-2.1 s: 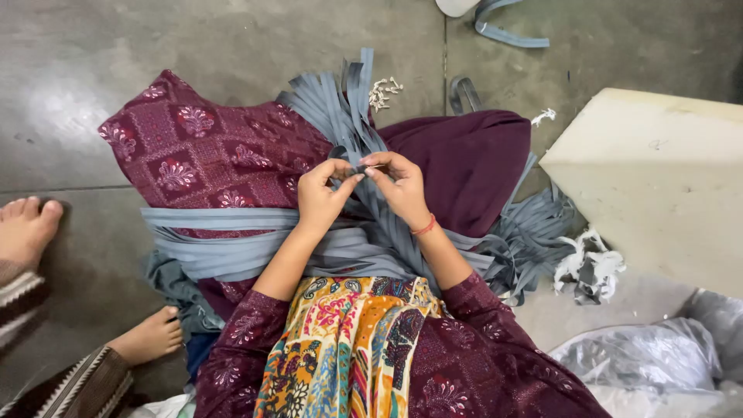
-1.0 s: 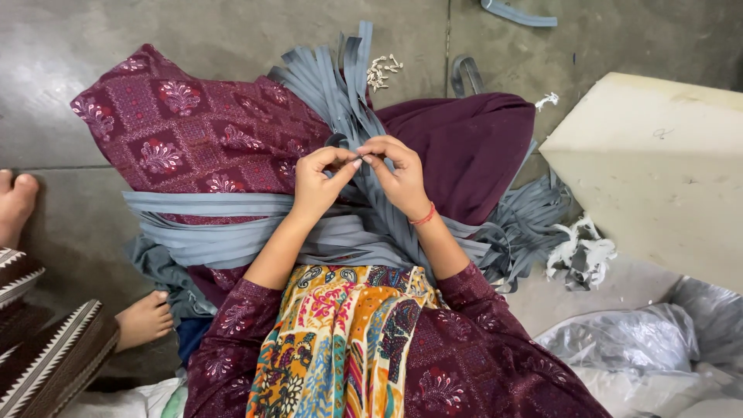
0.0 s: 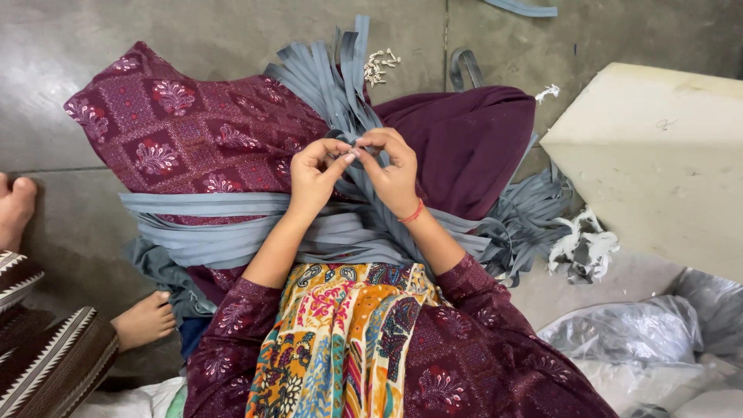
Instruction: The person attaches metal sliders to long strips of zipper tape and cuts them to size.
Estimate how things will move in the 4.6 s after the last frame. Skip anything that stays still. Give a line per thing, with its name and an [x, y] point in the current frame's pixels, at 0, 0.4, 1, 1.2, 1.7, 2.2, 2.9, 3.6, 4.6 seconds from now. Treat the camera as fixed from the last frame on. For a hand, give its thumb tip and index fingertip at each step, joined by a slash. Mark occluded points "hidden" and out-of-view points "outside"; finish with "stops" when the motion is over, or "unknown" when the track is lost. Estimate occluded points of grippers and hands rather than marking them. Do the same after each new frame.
right hand: [358, 150]/[362, 143] [358, 147]/[360, 137] [355, 152]/[357, 154] stops

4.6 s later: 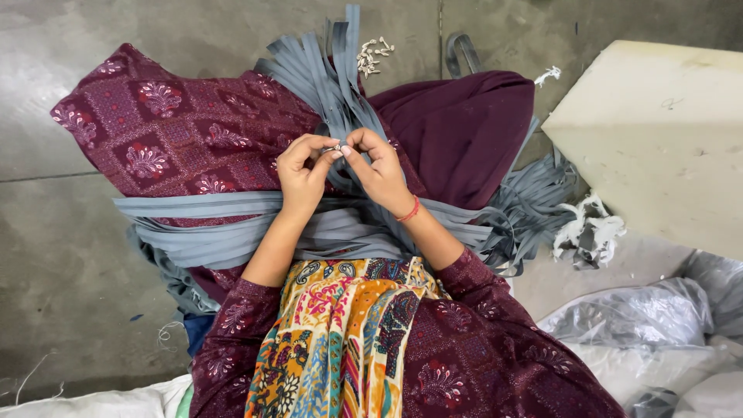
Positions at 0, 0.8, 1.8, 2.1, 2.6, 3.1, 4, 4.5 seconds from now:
grey zipper tape strip: [340, 158] [349, 155] [343, 184] [346, 181] [342, 181] [341, 185] [346, 191] [344, 185]
small metal zipper slider: [338, 147] [347, 161] [340, 171] [343, 170] [340, 168] [338, 174] [350, 182] [351, 197]
left hand: [338, 151]/[333, 143] [345, 164]/[345, 145] [335, 167]/[333, 170] [343, 180]/[344, 156] [338, 169]/[331, 171] [343, 180]/[343, 167] [345, 199]/[344, 166] [353, 202]/[340, 192]
right hand: [345, 150]/[347, 151] [354, 157]/[362, 148] [346, 173]/[343, 188] [351, 172]/[357, 187] [344, 167]/[350, 186] [345, 176]/[353, 187] [358, 184]/[367, 197] [355, 199]/[363, 205]

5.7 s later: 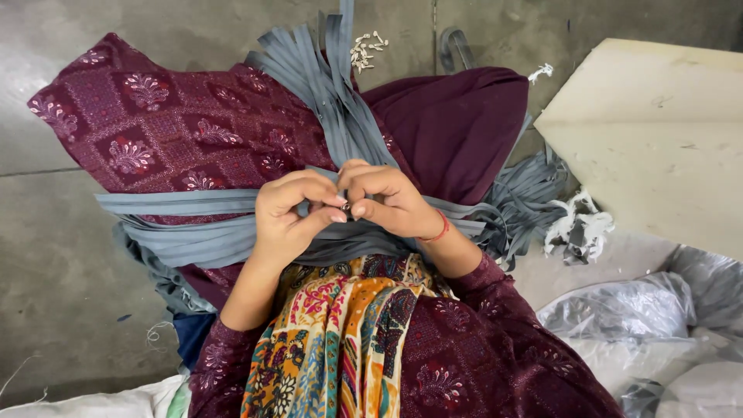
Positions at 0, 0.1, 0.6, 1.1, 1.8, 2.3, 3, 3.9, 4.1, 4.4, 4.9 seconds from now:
grey zipper tape strip: [342, 195] [342, 193] [340, 205] [340, 194] [342, 213] [342, 194] [341, 200] [342, 212] [340, 208] [333, 212] [343, 199]
left hand: [344, 214]/[337, 202] [346, 214]/[335, 203] [338, 210]/[325, 211] [339, 207]/[332, 200] [337, 201]/[330, 200] [343, 210]/[338, 201] [339, 207]/[330, 205] [345, 217]/[332, 220] [336, 212]/[326, 209] [354, 224]/[349, 192] [350, 206]/[339, 207]
right hand: [354, 211]/[362, 215] [353, 211]/[357, 212] [347, 212]/[367, 221] [347, 209]/[359, 213] [350, 213]/[368, 222] [352, 222]/[361, 211] [350, 212]/[371, 220] [355, 224]/[373, 230] [351, 217]/[364, 225] [349, 211]/[345, 212] [356, 209]/[367, 223]

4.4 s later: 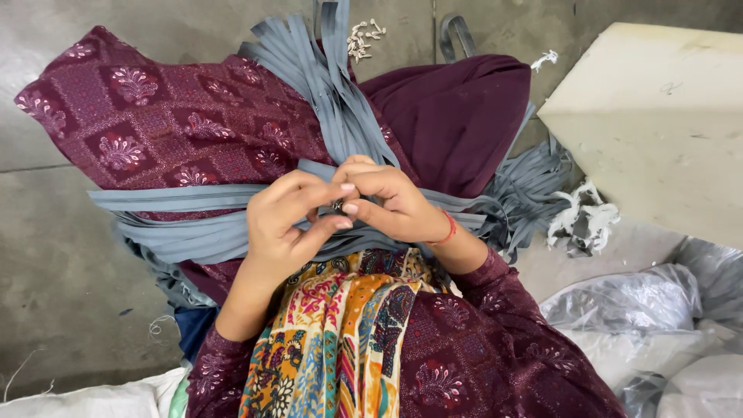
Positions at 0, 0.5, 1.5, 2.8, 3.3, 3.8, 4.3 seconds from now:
grey zipper tape strip: [330, 209] [339, 196] [336, 205] [332, 210] [337, 198] [351, 216] [345, 219]
small metal zipper slider: [338, 207] [349, 205] [350, 205] [338, 205] [345, 210] [355, 222] [349, 213]
left hand: [351, 221]/[346, 189] [346, 203]/[336, 204] [347, 210]/[345, 191] [341, 216]/[334, 191] [340, 213]/[334, 198] [354, 228]/[338, 226] [353, 231]/[346, 203]
right hand: [346, 209]/[341, 209] [353, 206]/[364, 220] [355, 210]/[358, 217] [347, 222]/[358, 215] [348, 219]/[354, 209] [362, 220]/[382, 239] [360, 216]/[374, 224]

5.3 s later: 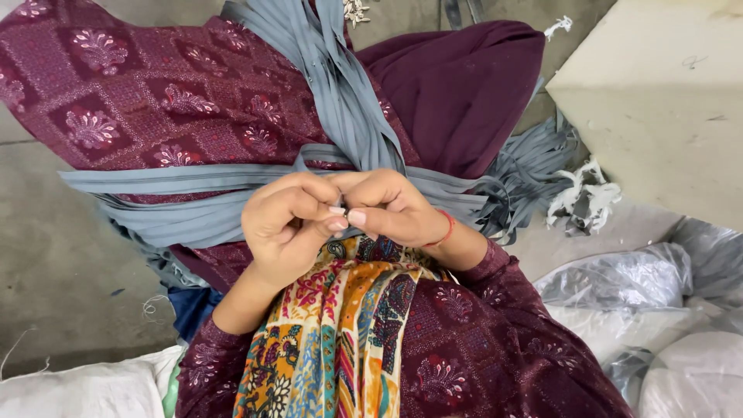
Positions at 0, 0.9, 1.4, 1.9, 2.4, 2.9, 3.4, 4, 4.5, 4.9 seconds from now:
grey zipper tape strip: [344, 203] [344, 202] [333, 203] [343, 199] [339, 200] [340, 195] [315, 183] [361, 168] [332, 149] [333, 147]
small metal zipper slider: [346, 214] [348, 210] [345, 206] [344, 210] [344, 208] [341, 201] [348, 189] [349, 176] [349, 166] [349, 167]
left hand: [347, 217]/[327, 219] [355, 221]/[333, 216] [320, 195]/[315, 190] [340, 199]/[329, 208] [328, 191]/[315, 212] [334, 185]/[312, 204] [267, 158]/[275, 176] [363, 184]/[350, 145] [337, 161]/[330, 179] [339, 159]/[327, 181]
right hand: [354, 217]/[378, 236] [355, 216]/[377, 228] [354, 213]/[374, 217] [352, 216]/[370, 217] [354, 212]/[380, 214] [351, 208]/[370, 214] [357, 197]/[374, 212] [373, 183]/[365, 180] [355, 176]/[359, 184] [355, 175]/[358, 182]

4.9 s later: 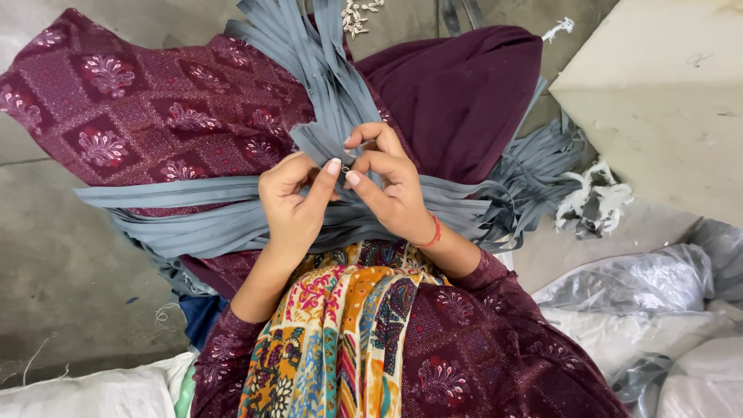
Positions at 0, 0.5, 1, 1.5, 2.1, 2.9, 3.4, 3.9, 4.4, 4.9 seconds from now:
grey zipper tape strip: [329, 151] [276, 143] [276, 142] [278, 132] [298, 133] [336, 109] [336, 111] [356, 134] [370, 152] [368, 153]
large tailor's scissors: hidden hidden hidden [478, 283] [478, 283] [473, 276] [654, 264] [471, 145] [419, 171] [417, 168]
left hand: [335, 162]/[324, 185] [239, 129]/[254, 127] [248, 129]/[259, 125] [254, 115]/[263, 114] [282, 118]/[288, 120] [334, 108]/[339, 100] [338, 111]/[342, 108] [356, 138]/[348, 137] [373, 160]/[363, 155] [373, 161]/[363, 152]
right hand: [350, 177]/[355, 185] [354, 187]/[366, 193] [431, 126]/[438, 127] [478, 173]/[487, 158] [497, 278]/[499, 284] [485, 307]/[483, 297] [652, 286]/[678, 281] [515, 225]/[476, 219] [462, 233]/[433, 210] [452, 239]/[439, 213]

